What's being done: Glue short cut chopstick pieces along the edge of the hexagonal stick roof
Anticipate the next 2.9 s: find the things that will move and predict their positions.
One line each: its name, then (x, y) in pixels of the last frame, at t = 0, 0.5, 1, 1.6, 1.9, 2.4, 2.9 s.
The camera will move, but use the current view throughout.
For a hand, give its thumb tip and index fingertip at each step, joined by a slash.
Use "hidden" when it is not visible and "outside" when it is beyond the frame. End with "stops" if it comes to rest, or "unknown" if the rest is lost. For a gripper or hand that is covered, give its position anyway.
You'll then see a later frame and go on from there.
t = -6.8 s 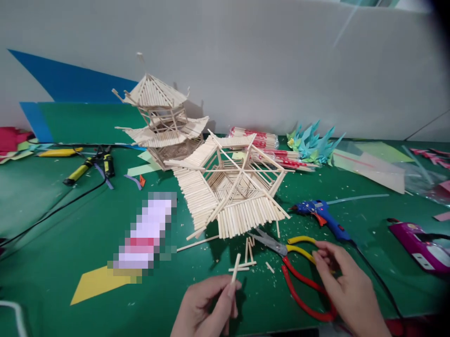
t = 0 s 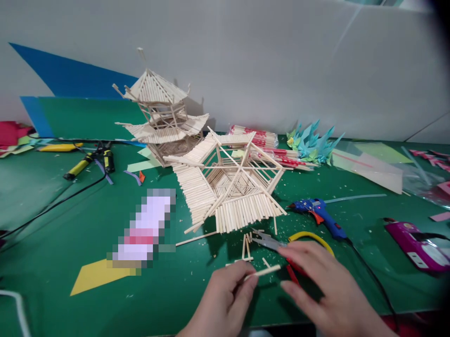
short cut chopstick piece: (266, 271) hidden hidden (247, 265) (243, 260) (211, 254) (208, 255)
chopstick offcut: hidden hidden hidden hidden (234, 294) (226, 282) (225, 256)

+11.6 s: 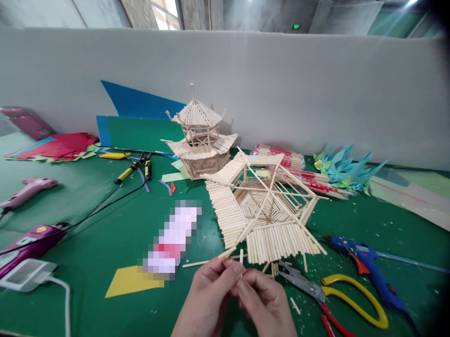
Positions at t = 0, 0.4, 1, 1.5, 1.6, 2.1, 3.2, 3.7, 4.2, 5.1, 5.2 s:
short cut chopstick piece: (241, 259) (242, 253) (244, 251) stops
left hand: (246, 266)/(239, 277) (247, 257)/(241, 267) (248, 256)/(239, 266) (249, 253)/(238, 267) (249, 253)/(239, 266) (250, 251)/(240, 263) (250, 247)/(250, 238) (251, 247)/(250, 235) (248, 245)/(249, 234) (249, 248)/(246, 255) (250, 247)/(245, 257)
right hand: (240, 281)/(236, 304) (243, 275)/(236, 291) (242, 269)/(234, 287) (243, 269)/(234, 283) (244, 270)/(234, 283) (246, 272)/(237, 284) (245, 269)/(239, 273) (243, 264)/(237, 267) unknown

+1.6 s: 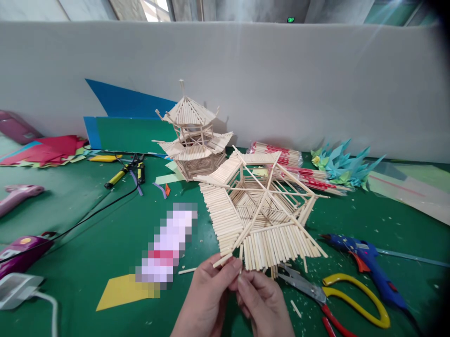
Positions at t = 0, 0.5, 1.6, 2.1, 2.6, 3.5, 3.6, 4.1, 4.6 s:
left hand: (246, 261)/(235, 275) (247, 258)/(236, 272) (247, 255)/(247, 244) (248, 254)/(247, 240) (245, 252)/(245, 239) (246, 254)/(243, 263) stops
right hand: (241, 279)/(231, 292) (243, 280)/(234, 293) (242, 278)/(236, 282) (240, 273)/(234, 275) unknown

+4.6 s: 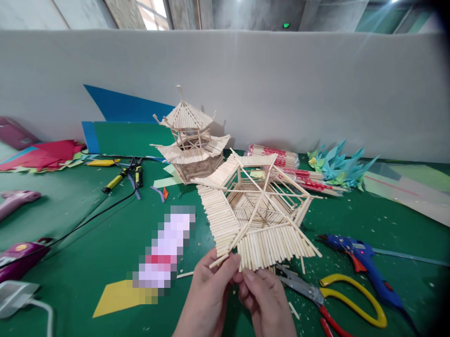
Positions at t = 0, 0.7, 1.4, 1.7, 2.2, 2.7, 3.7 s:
left hand: (243, 255)/(238, 263) (241, 252)/(237, 263) (238, 256)/(237, 264) (238, 258)/(239, 266) (244, 276)/(241, 271) (243, 274)/(246, 274) (228, 290)/(231, 298)
right hand: (246, 271)/(238, 285) (251, 271)/(238, 281) (248, 289)/(243, 298) unknown

